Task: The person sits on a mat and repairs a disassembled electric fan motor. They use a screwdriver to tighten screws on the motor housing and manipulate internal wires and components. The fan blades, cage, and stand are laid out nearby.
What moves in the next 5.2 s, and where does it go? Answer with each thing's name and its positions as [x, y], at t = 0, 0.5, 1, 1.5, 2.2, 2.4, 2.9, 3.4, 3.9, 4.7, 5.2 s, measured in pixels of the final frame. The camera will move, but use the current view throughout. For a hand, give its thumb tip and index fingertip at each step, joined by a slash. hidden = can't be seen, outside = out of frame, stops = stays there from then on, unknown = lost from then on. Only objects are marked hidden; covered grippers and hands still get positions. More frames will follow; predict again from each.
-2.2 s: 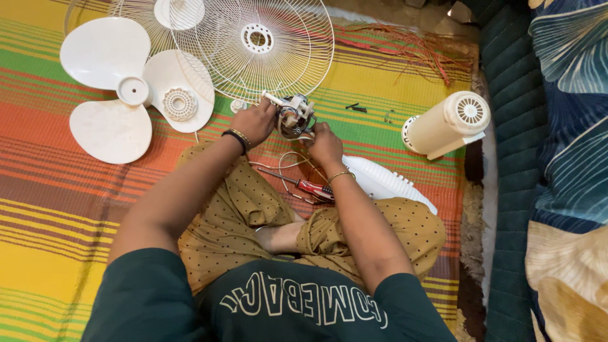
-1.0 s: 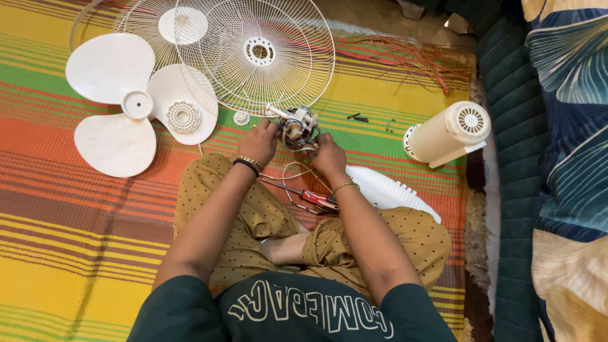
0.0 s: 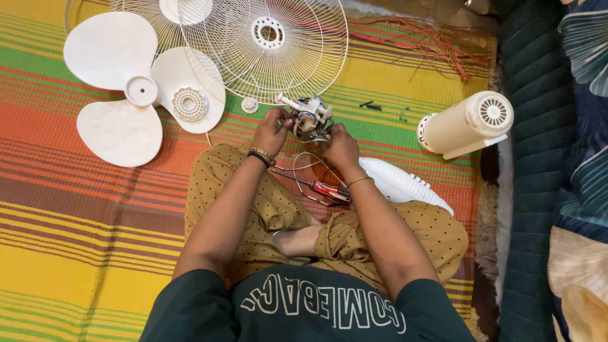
metal fan motor with attached white neck: [312, 119] [311, 120] [312, 122] [308, 121] [302, 158] [304, 159] [311, 167] [312, 159] [317, 152] [312, 159] [310, 158]
screwdriver with stars-and-stripes handle: [325, 189] [325, 189] [325, 189] [325, 189] [325, 189] [325, 189] [325, 189] [325, 189] [325, 189] [325, 189] [306, 200]
left hand: [291, 121]/[286, 117] [288, 123]/[287, 120] [289, 125]/[287, 120] [313, 203]/[317, 188] [320, 203]/[329, 191] [308, 202]/[319, 188] [305, 193]/[317, 177] [305, 191]/[319, 173] [278, 160]/[272, 125] [304, 180]/[297, 137] [302, 180]/[295, 136]
right hand: [318, 143]/[329, 134] [318, 144]/[331, 135] [319, 145]/[330, 134] [317, 145]/[328, 135] [328, 155]/[326, 145] [330, 156]/[331, 150] [337, 165]/[336, 157] [341, 170]/[326, 162] [332, 167]/[329, 167] [326, 213]/[330, 210] [316, 213]/[319, 205]

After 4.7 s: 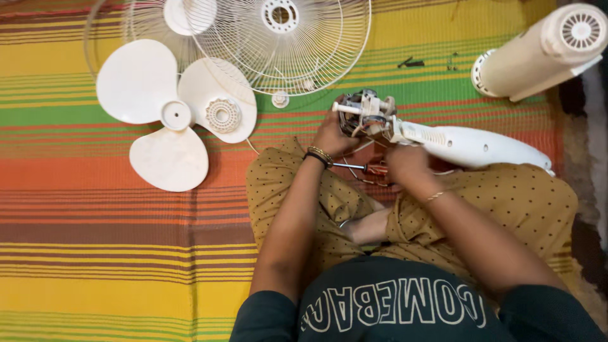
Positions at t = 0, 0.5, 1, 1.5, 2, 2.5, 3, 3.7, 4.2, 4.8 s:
screwdriver with stars-and-stripes handle: [376, 169] [371, 166] [397, 37] outside [374, 4] outside outside hidden outside outside
right hand: [392, 167]/[396, 163] [381, 169]/[382, 160] [444, 139]/[463, 96] [402, 114]/[433, 82] [398, 107]/[427, 79] [395, 121]/[419, 71] [413, 113]/[412, 78] [421, 125]/[408, 74] [426, 100]/[418, 73] [415, 102]/[422, 70]

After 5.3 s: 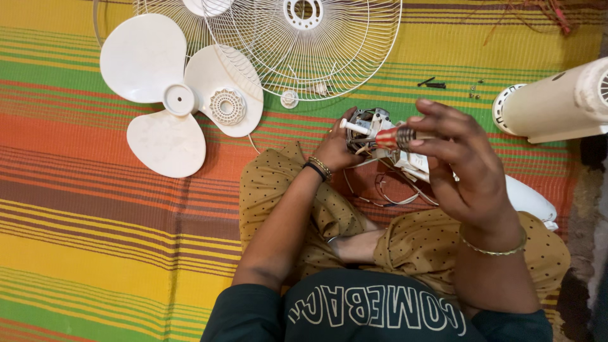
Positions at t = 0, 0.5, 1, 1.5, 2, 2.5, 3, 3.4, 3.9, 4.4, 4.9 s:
metal fan motor with attached white neck: [369, 132] [369, 132] [371, 132] [371, 133] [370, 129] [361, 112] [397, 100] [398, 99] [408, 89] [394, 97] [397, 103]
screwdriver with stars-and-stripes handle: [397, 138] [408, 124] [420, 128] [422, 130] [418, 132] [362, 183] [387, 136] [408, 130] [403, 139] [405, 137] [391, 143]
left hand: [363, 161]/[353, 106] [365, 158]/[352, 105] [367, 160]/[354, 105] [366, 158]/[354, 106] [365, 156]/[353, 103] [356, 137]/[350, 91] [384, 121]/[369, 81] [402, 117]/[366, 81] [412, 106]/[379, 80] [382, 114]/[375, 96] [386, 116]/[370, 103]
right hand: [413, 161]/[422, 127] [423, 132]/[434, 112] [430, 129]/[461, 92] [430, 130]/[465, 94] [438, 129]/[443, 104] [376, 183]/[378, 169] [397, 142]/[429, 119] [421, 122]/[434, 109] [409, 115]/[458, 93] [428, 132]/[412, 128] [403, 126]/[401, 126]

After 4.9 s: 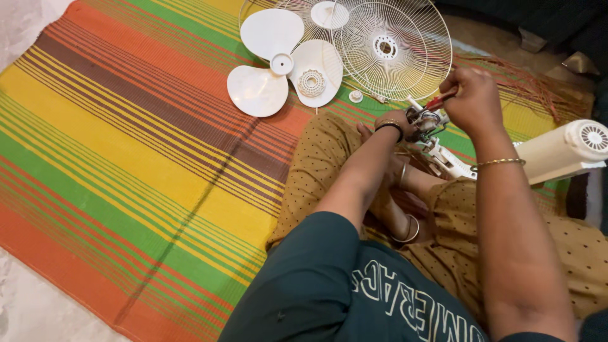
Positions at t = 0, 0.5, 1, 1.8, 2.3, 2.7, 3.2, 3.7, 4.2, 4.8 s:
metal fan motor with attached white neck: [427, 123] [421, 126] [416, 124] [411, 124] [414, 122] [420, 122] [419, 126] [417, 128] [418, 124] [419, 123]
screwdriver with stars-and-stripes handle: [440, 101] [450, 93] [460, 71] [459, 74] [462, 65] [570, 111] [466, 150] [472, 132] stops
left hand: [417, 129]/[405, 121] [405, 134]/[400, 124] [396, 134]/[389, 123] [396, 136]/[389, 124] [397, 136]/[390, 123] [399, 133]/[396, 122] [397, 128]/[394, 125] stops
right hand: [449, 95]/[449, 93] [459, 80]/[481, 66] [465, 64]/[478, 52] [444, 82]/[471, 71] [455, 75]/[474, 62] outside [489, 153]/[495, 152] [439, 139]/[440, 122] [423, 142]/[428, 110] [423, 139]/[426, 113]

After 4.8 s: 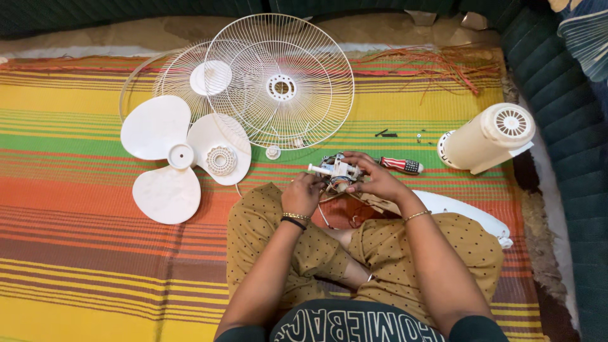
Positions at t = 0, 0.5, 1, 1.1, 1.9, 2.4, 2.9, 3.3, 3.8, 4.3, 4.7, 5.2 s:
left hand: [321, 184]/[319, 181] [321, 185]/[319, 182] [321, 186]/[317, 182] [320, 186]/[315, 184] [319, 186]/[316, 182] [319, 188]/[315, 181] [319, 188]/[315, 182] [320, 186]/[315, 184] [314, 185]/[315, 178] [304, 177]/[309, 175] [319, 181]/[323, 177] [324, 183]/[328, 176]
right hand: [349, 192]/[342, 162] [348, 193]/[341, 161] [347, 192]/[341, 163] [346, 193]/[340, 163] [347, 193]/[340, 165] [346, 193]/[340, 164] [347, 194]/[340, 165] [346, 194]/[340, 165] [345, 195]/[339, 165] [346, 195]/[339, 164] [332, 194]/[332, 172] [339, 176]/[339, 175]

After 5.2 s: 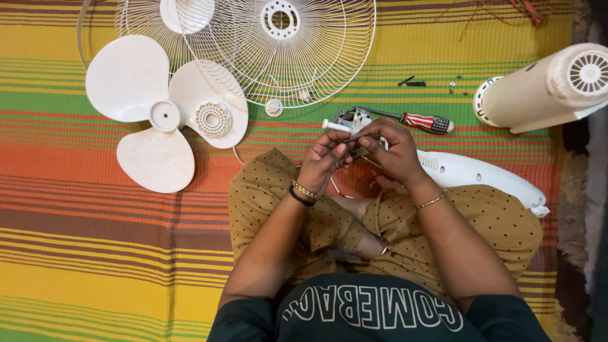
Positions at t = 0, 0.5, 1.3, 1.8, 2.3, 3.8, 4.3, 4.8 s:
long dark screw: [351, 140] [358, 135] [429, 82] [427, 97] stops
left hand: [341, 146]/[346, 135] [320, 127]/[319, 124] [336, 133]/[326, 124] [336, 129]/[323, 110] [345, 145]/[326, 107] [356, 142]/[335, 124] [354, 138]/[334, 127] [346, 131]/[333, 134]
right hand: [361, 141]/[361, 138] [366, 136]/[363, 135] [433, 87]/[431, 86] [355, 172]/[353, 115] [357, 141]/[360, 114] [368, 139]/[394, 88] [364, 132]/[400, 85] [376, 133]/[377, 123]

